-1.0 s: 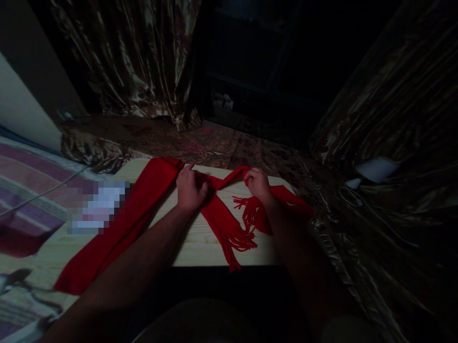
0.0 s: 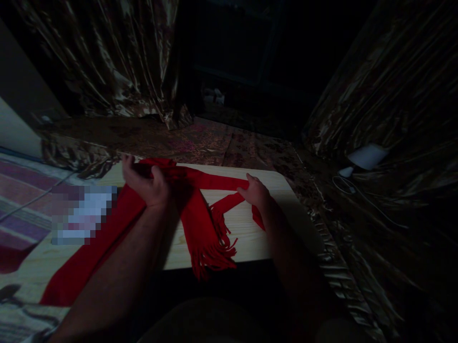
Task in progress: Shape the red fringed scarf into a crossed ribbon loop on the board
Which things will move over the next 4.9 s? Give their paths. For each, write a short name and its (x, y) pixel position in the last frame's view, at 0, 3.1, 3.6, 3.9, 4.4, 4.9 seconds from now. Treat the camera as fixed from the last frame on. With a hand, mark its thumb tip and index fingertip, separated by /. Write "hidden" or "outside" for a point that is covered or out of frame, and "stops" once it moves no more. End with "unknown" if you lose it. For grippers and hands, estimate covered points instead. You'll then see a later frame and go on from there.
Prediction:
red fringed scarf: (200, 180) (215, 192) (210, 188) stops
left hand: (164, 167)/(147, 153) (207, 183)/(208, 180) (201, 184)/(201, 174) (202, 184)/(202, 174) (202, 185)/(201, 176) (200, 188)/(201, 183)
right hand: (238, 189)/(245, 177) (270, 186)/(270, 190) (269, 194)/(269, 193) unknown

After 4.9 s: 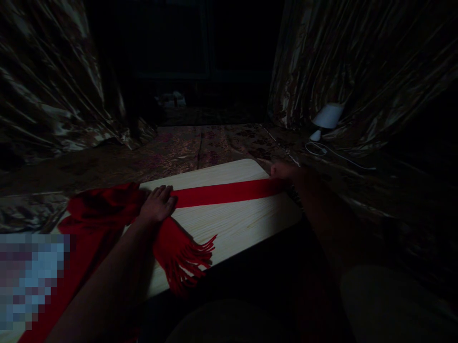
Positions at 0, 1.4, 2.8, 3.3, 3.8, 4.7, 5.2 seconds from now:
red fringed scarf: (183, 198) (183, 198) (169, 199) (166, 195) (164, 194) stops
left hand: (173, 201)/(174, 195) (171, 205)/(175, 200) (218, 205)/(218, 191) (216, 187)/(213, 176) unknown
right hand: (269, 180)/(273, 176) (276, 195)/(272, 193) (254, 185)/(255, 183) (246, 164)/(245, 162) (232, 178)/(234, 175) (242, 149)/(242, 146) (239, 189)/(239, 189)

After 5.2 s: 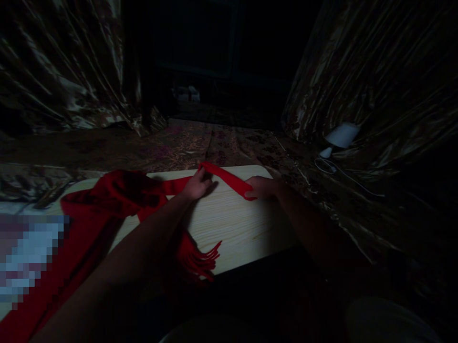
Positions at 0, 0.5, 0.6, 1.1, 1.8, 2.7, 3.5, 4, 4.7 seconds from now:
red fringed scarf: (169, 187) (168, 188) (169, 188) (173, 181) (179, 183) (181, 175) stops
left hand: (211, 181)/(213, 168) (206, 170)/(211, 175) (213, 176)/(215, 177) (225, 184)/(226, 178) (222, 209)/(225, 194) (216, 185)/(219, 182) (219, 187)/(222, 178) (222, 187)/(222, 177) (219, 187)/(218, 175)
right hand: (248, 195)/(248, 196) (212, 236)/(212, 236) (214, 242)/(219, 243) (225, 207)/(232, 211) (237, 176)/(229, 171) (235, 177)/(233, 177) (230, 184)/(223, 171) (232, 185)/(226, 165) (225, 184)/(228, 176)

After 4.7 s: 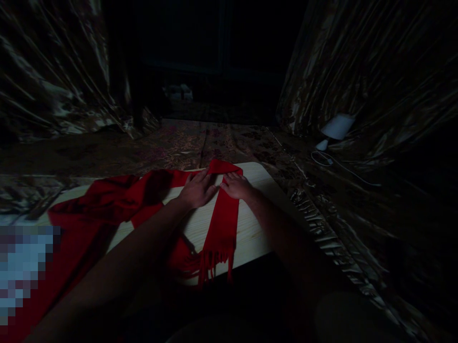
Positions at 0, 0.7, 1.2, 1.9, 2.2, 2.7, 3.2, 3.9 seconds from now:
red fringed scarf: (179, 178) (180, 183) (178, 182) (193, 178) (192, 178) (185, 177) (178, 180) (172, 182)
left hand: (215, 187)/(214, 174) (211, 199)/(211, 188) (211, 199)/(209, 190) (201, 192)/(196, 191) (201, 191)/(193, 189) (193, 191)/(189, 188) (155, 193)/(153, 186) (152, 193)/(149, 193)
right hand: (221, 183)/(224, 175) (236, 182)/(236, 181) (244, 175)/(237, 170) (248, 176)/(242, 172) (241, 179)/(236, 172) (224, 182)/(228, 173) (225, 183)/(228, 175) (163, 262)/(157, 224)

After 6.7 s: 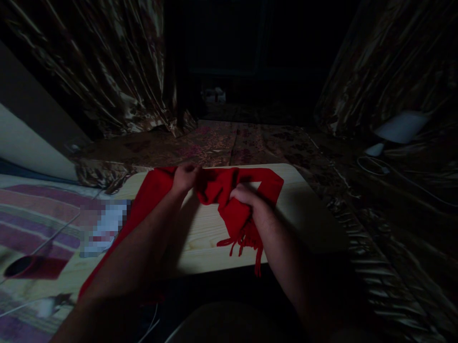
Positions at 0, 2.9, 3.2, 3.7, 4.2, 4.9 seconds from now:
red fringed scarf: (225, 189) (243, 171) (261, 177) (239, 213) (237, 215) (239, 208)
right hand: (228, 198)/(225, 196) (245, 184)/(237, 178) (273, 178)/(262, 167) (273, 228)/(268, 232) (271, 228)/(265, 229) (280, 201)/(274, 197)

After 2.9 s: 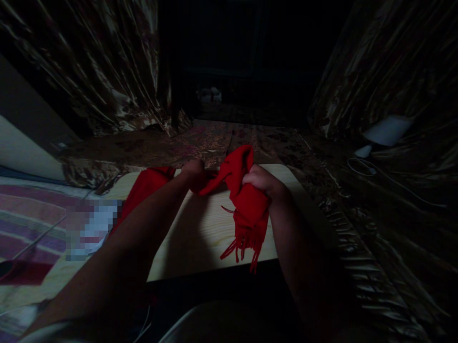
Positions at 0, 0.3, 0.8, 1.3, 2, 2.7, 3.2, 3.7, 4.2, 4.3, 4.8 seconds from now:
red fringed scarf: (236, 171) (254, 178) (232, 213) (231, 215) (233, 208) (219, 201) (222, 203) (222, 202) (224, 203) (225, 205) (221, 199)
right hand: (238, 185)/(231, 178) (265, 178)/(255, 168) (265, 228)/(260, 232) (264, 228)/(257, 229) (273, 201)/(267, 198) (207, 188)/(207, 187) (208, 184)/(206, 182) (208, 177)/(199, 173) (205, 192)/(195, 184) (206, 198)/(193, 192) (220, 205)/(221, 197)

